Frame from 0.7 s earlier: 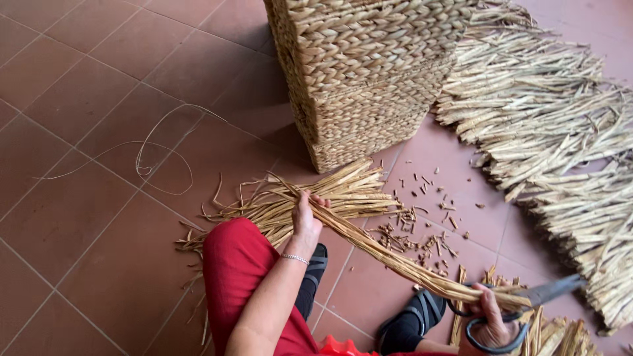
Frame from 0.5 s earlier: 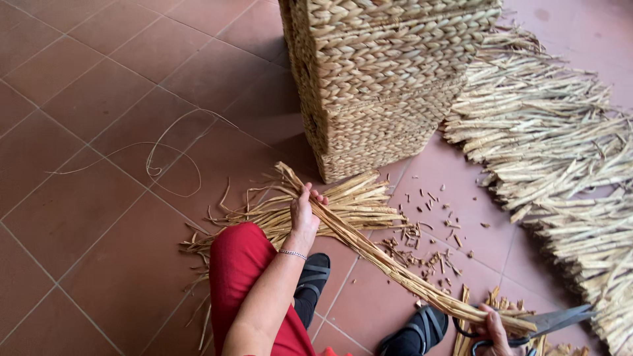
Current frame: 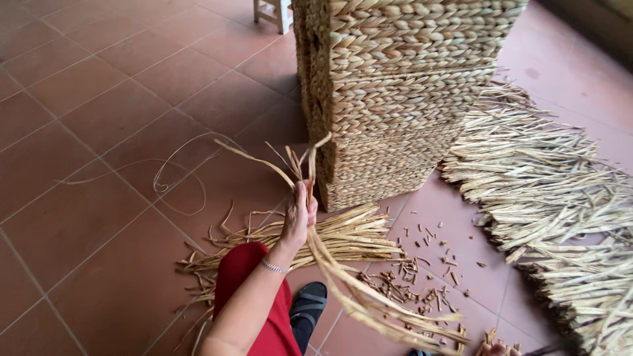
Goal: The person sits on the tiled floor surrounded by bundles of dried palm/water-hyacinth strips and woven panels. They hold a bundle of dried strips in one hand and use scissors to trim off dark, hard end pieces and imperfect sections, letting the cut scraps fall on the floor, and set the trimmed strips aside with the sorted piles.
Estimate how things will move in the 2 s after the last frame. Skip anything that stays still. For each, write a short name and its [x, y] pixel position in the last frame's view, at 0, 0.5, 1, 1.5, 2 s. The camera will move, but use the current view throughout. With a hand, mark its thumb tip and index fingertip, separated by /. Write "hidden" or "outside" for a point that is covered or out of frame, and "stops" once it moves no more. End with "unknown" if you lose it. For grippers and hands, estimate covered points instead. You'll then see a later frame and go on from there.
bundle of dried strips: [329, 269] [337, 262] [356, 278] stops
large dark scissors: [539, 351] [406, 320] [403, 328] [408, 327] [396, 328]
left hand: [301, 185]/[316, 187] [364, 254]/[365, 259] [379, 284]/[388, 274] [373, 285]/[380, 273] [364, 293]/[371, 287]
right hand: [468, 317]/[474, 316] [404, 335]/[408, 313] [393, 331]/[411, 315] [413, 334]/[402, 318] [401, 335]/[387, 324]

